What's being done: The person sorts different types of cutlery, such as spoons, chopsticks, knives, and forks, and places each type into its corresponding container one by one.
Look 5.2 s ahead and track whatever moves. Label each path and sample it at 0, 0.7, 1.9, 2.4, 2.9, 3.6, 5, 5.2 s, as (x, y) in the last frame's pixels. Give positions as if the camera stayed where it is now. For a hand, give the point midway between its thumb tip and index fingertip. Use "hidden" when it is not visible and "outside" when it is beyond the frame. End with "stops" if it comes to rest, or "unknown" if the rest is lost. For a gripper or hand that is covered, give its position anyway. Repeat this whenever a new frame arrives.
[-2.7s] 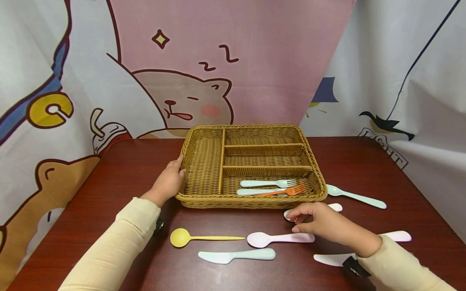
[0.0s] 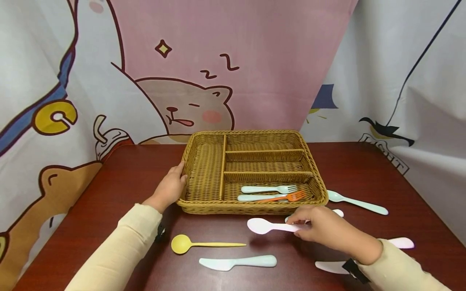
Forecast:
pink plastic spoon: (280, 227) (281, 189) (270, 147) (265, 143) (265, 140) (261, 142) (260, 149) (257, 153)
right hand: (296, 230) (297, 194) (286, 152) (281, 147) (280, 144) (277, 141) (276, 147) (276, 146)

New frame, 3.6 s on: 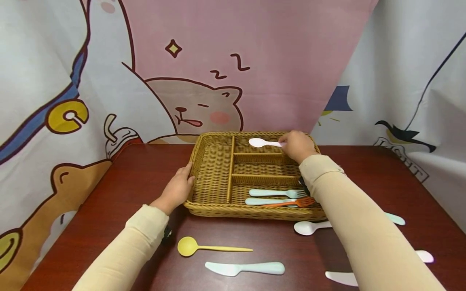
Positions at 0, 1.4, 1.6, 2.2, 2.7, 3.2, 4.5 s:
pink plastic spoon: (270, 144) (269, 151) (266, 155) (266, 155) (266, 155) (266, 155) hidden
right hand: (287, 143) (285, 149) (286, 149) (285, 143) (282, 140) (275, 145) (244, 204)

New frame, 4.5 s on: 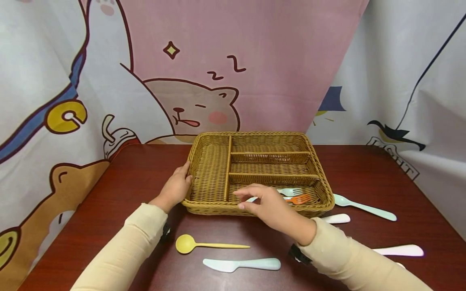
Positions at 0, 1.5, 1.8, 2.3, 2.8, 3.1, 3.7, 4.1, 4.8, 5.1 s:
yellow long-handled spoon: (209, 245) (209, 245) (209, 245) (209, 245) (208, 245) (208, 246) (211, 238) (215, 228) (228, 192) (236, 178)
right hand: (241, 201) (225, 240) (225, 242) (227, 248) (227, 248) (228, 249) (233, 239) (239, 230) (250, 199) (257, 184)

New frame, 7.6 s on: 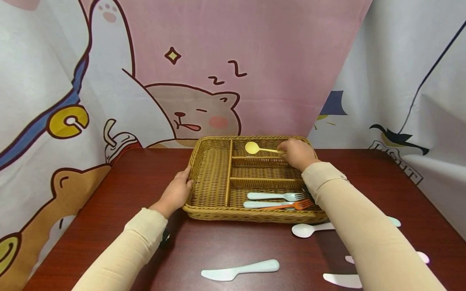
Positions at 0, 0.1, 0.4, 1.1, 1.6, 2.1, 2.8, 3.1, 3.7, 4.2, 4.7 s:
yellow long-handled spoon: (269, 150) (269, 150) (267, 151) (268, 155) (265, 157) (254, 156) stops
right hand: (285, 153) (285, 153) (284, 153) (286, 153) (286, 152) (285, 147) (290, 143) (293, 144) (307, 147) (320, 158) (331, 171)

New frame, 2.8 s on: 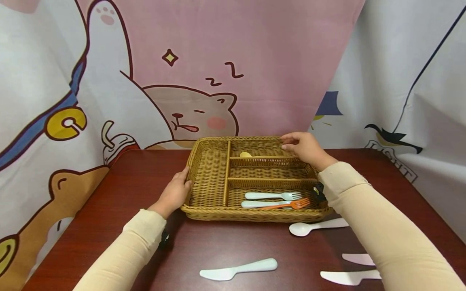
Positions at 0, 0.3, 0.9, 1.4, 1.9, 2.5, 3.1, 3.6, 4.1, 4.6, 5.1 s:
right hand: (287, 143) (290, 143) (304, 147) (316, 158) (327, 170) (338, 188) (343, 204) (340, 216) (338, 224) stops

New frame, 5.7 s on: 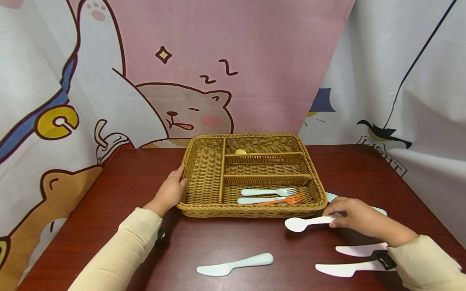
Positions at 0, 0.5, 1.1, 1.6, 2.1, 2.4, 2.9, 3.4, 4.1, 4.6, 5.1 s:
white plastic spoon: (315, 221) (315, 214) (310, 194) (304, 180) (296, 160) (288, 153) (279, 144) (273, 142) (267, 145) (264, 146) (263, 152)
right hand: (331, 224) (331, 218) (330, 199) (325, 186) (316, 165) (308, 158) (299, 149) (292, 145) (285, 147) (282, 148) (281, 150)

